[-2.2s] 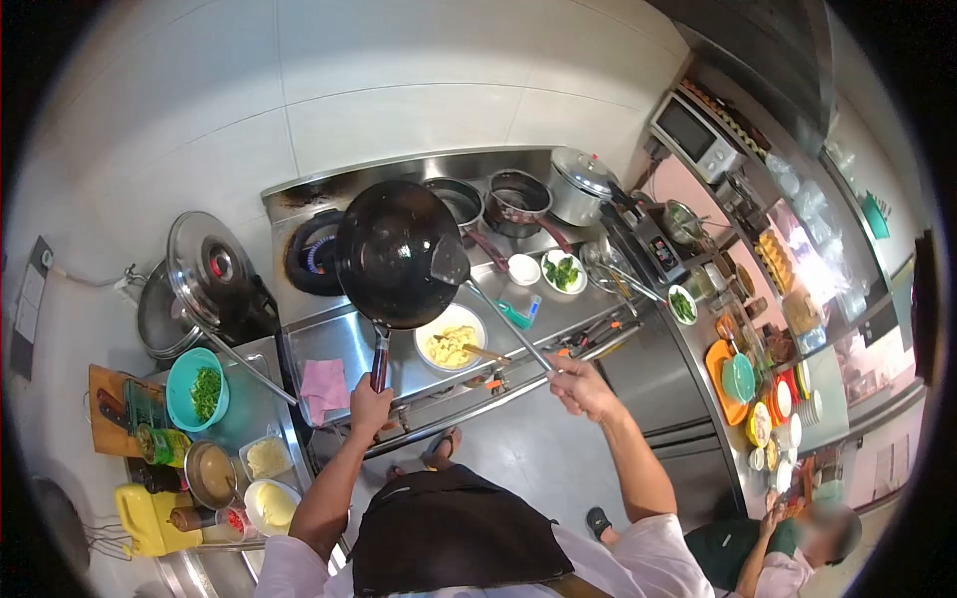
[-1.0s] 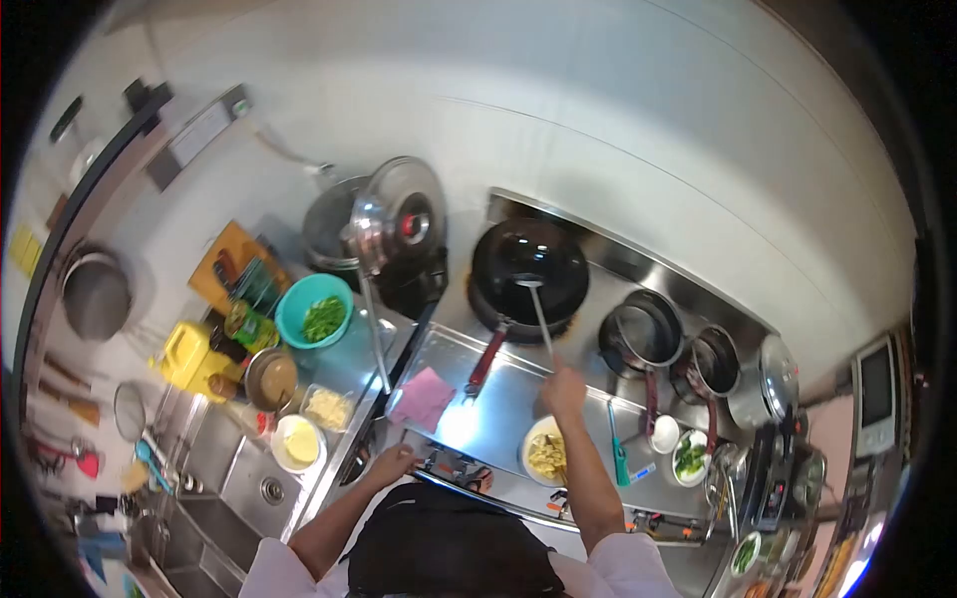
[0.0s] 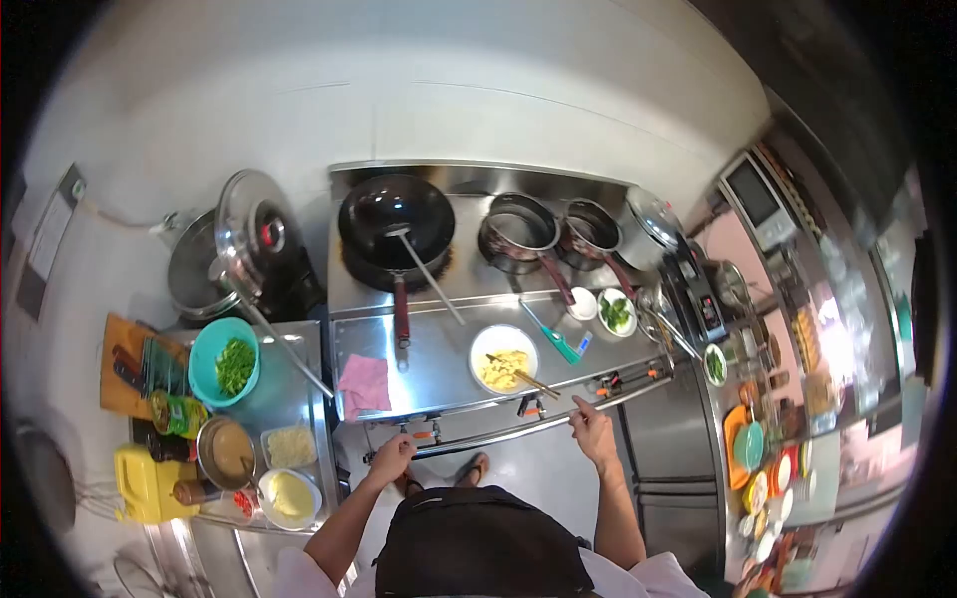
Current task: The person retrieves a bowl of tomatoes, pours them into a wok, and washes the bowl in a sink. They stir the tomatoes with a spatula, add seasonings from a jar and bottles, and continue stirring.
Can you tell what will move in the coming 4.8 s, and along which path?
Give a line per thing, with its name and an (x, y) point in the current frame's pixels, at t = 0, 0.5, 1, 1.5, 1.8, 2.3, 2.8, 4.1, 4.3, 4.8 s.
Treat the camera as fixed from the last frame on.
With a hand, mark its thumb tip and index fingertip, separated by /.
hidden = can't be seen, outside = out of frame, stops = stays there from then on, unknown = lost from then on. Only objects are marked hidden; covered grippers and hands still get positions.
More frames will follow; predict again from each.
long metal spatula: (426, 272) (426, 272) (426, 272) (426, 272) (426, 272) (426, 272) (426, 272) (429, 242) (410, 257) (274, 419)
teal plastic bowl: hidden outside outside outside outside outside (576, 547) (425, 373) stops
small metal ladle: (250, 469) hidden hidden hidden hidden hidden hidden (246, 472) (227, 467) (217, 477)
left hand: (413, 450)/(410, 441) (494, 460)/(494, 454) (605, 471)/(605, 469) (633, 537)/(631, 535) (592, 541)/(591, 536) outside/(574, 594) (461, 532)/(460, 525) (253, 480)/(245, 489) (216, 473)/(225, 469) (216, 512)/(215, 500)
right hand: (575, 413)/(578, 398) (619, 473)/(621, 457) (627, 589)/(625, 589) outside outside outside (581, 573)/(577, 571) (449, 285)/(445, 280) (445, 303)/(438, 299) (337, 442)/(322, 427)

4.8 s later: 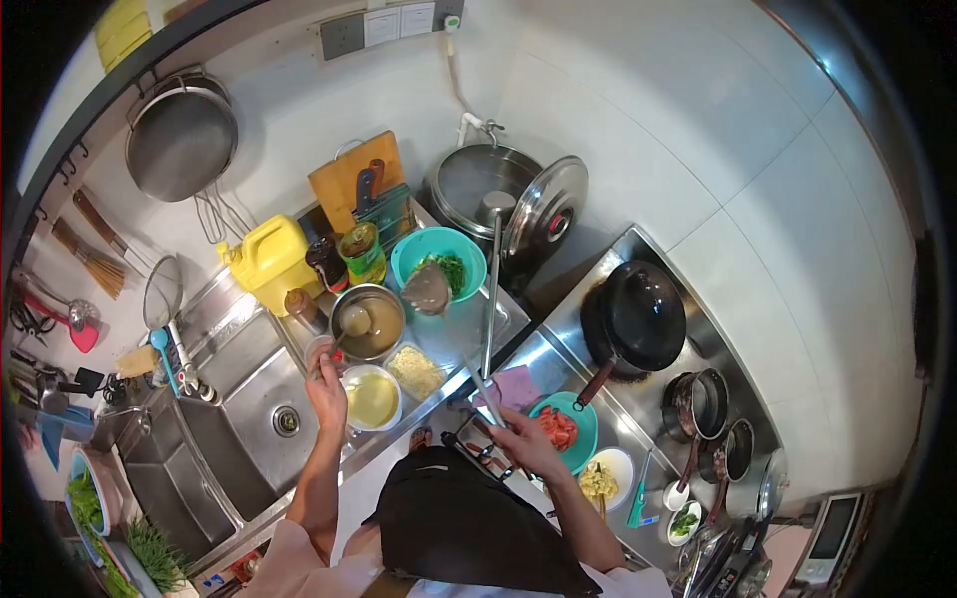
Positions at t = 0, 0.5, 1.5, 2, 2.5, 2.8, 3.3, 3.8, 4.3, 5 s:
long metal spatula: (465, 363) (426, 383) (692, 387) (626, 378) (464, 365) (602, 352) (683, 382) (683, 340) (693, 381) (712, 408)
teal plastic bowl: (562, 432) (562, 432) (562, 432) (562, 432) (562, 432) (562, 432) (561, 436) (513, 431) (586, 329) (693, 292)
small metal ladle: (347, 330) (353, 325) (666, 308) (577, 296) (357, 335) (373, 354) stops
left hand: (325, 356)/(333, 347) (313, 354)/(325, 347) (662, 314)/(661, 314) (551, 305)/(554, 302) (335, 369)/(341, 360) (379, 373)/(374, 366) (541, 461)/(535, 463) (483, 455)/(480, 447) (565, 352)/(557, 336) (666, 296)/(702, 277)
right hand: (494, 429)/(490, 406) (448, 419)/(440, 419) (653, 433)/(656, 425) (615, 427)/(603, 413) (485, 411)/(470, 399) (603, 416)/(594, 400) (690, 392)/(688, 398) (696, 368)/(693, 358) (685, 412)/(683, 414) (663, 434)/(663, 429)

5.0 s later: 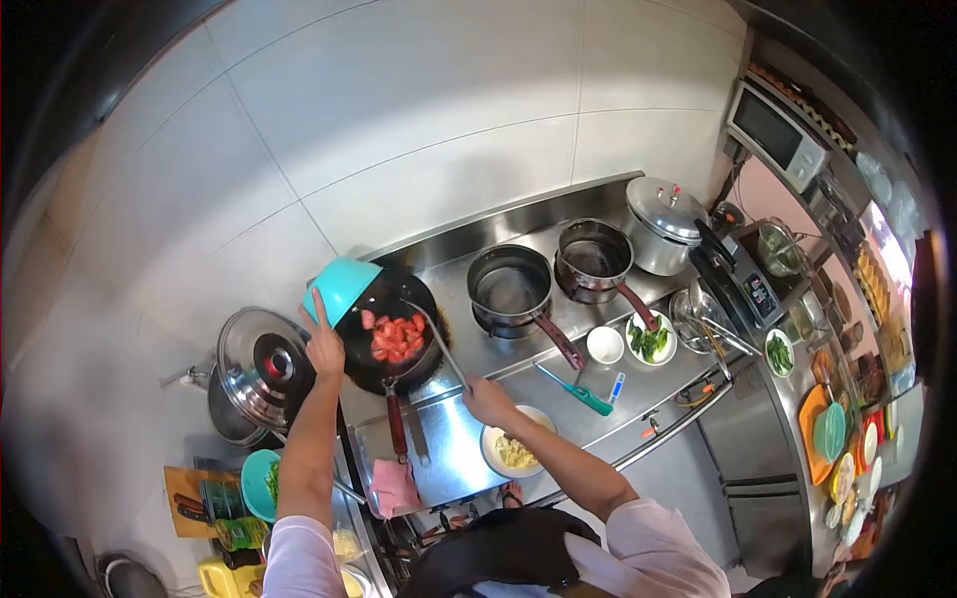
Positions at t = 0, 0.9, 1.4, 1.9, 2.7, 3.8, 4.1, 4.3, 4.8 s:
long metal spatula: (441, 347) (400, 389) (342, 539) hidden hidden hidden hidden hidden hidden
teal plastic bowl: (341, 292) (308, 540) outside outside outside outside outside outside outside
left hand: (325, 333)/(312, 293) (326, 574)/(319, 565) outside outside outside outside outside outside outside
right hand: (467, 395)/(467, 386) (444, 409)/(441, 392) (307, 595)/(298, 589) outside outside outside outside outside outside

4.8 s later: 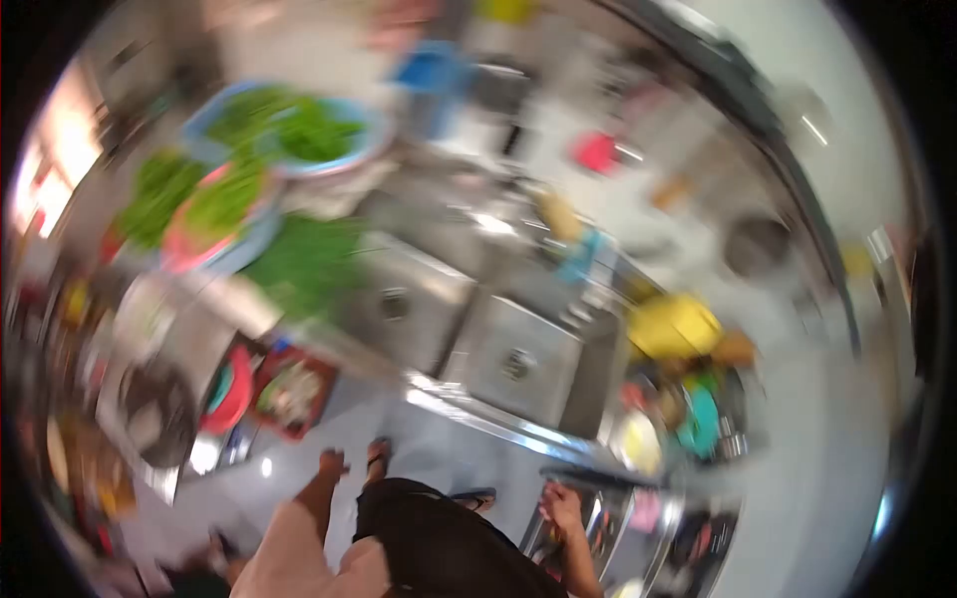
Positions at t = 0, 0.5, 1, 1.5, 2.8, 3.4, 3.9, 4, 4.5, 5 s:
long metal spatula: hidden (734, 571) (735, 571) (716, 584) (736, 559) (731, 572) (736, 584) (728, 578) (743, 582) (739, 586)
left hand: (348, 470)/(338, 459) (513, 478)/(513, 471) (605, 537)/(606, 538) (595, 542)/(594, 541) (599, 544)/(596, 543) (612, 543)/(611, 540) (693, 552)/(686, 552) (686, 556)/(680, 554) stops
right hand: (548, 492)/(544, 489) (681, 578)/(684, 581) (678, 579)/(676, 580) (665, 576)/(667, 575) (680, 570)/(676, 569) (682, 583)/(676, 584) (686, 591)/(682, 590) (681, 584)/(677, 584) (695, 591)/(688, 590) (690, 592)/(684, 592)

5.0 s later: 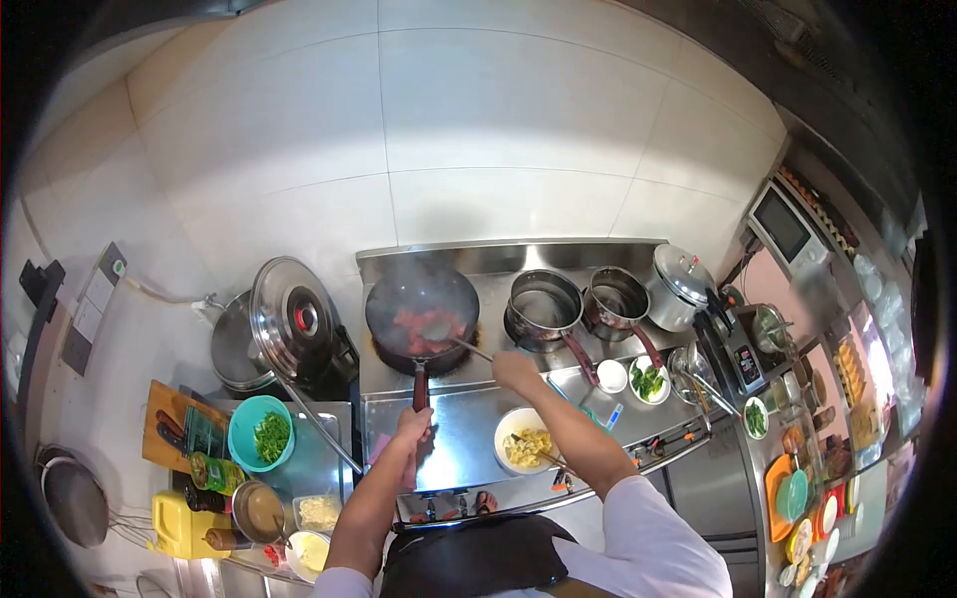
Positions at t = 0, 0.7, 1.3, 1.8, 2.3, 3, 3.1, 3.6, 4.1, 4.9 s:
long metal spatula: (470, 347) (472, 370) (463, 376) (464, 382) (457, 376) (461, 381) (460, 379) (462, 340) (451, 306) (455, 321)
left hand: (432, 409)/(429, 418) (419, 410)/(415, 411) (485, 414)/(484, 417) (512, 423)/(510, 426) (517, 426)/(515, 429) (458, 411)/(458, 415) (435, 409)/(435, 412) stops
right hand: (496, 367)/(497, 369) (478, 400)/(479, 401) (470, 408)/(469, 408) (469, 415)/(468, 413) (463, 407)/(463, 405) (466, 416)/(468, 414) (468, 416)/(469, 413) (499, 333)/(502, 335) (476, 305)/(478, 300) (485, 310)/(488, 310)

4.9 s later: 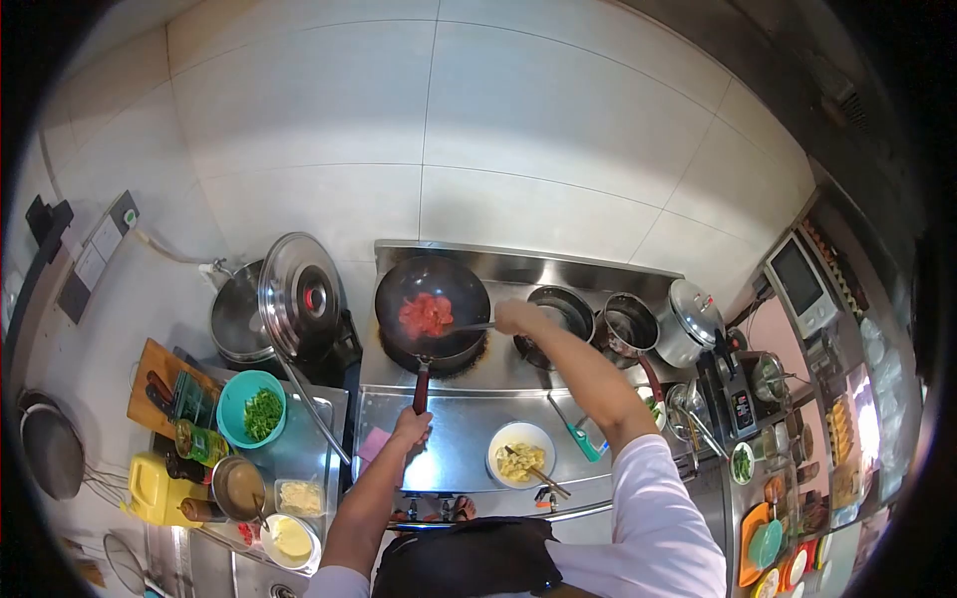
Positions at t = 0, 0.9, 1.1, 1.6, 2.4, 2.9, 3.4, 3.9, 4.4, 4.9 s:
long metal spatula: (471, 327) (491, 327) (463, 329) (473, 319) (482, 318) (475, 352) (472, 349) (467, 352) (455, 349) (476, 364)
right hand: (504, 321)/(506, 321) (512, 318)/(518, 319) (498, 330)/(500, 328) (508, 324)/(509, 321) (509, 318)/(516, 316) (505, 373)/(506, 372) (497, 376)/(498, 374) (491, 373)/(491, 376) (478, 367)/(479, 371) (501, 383)/(502, 383)

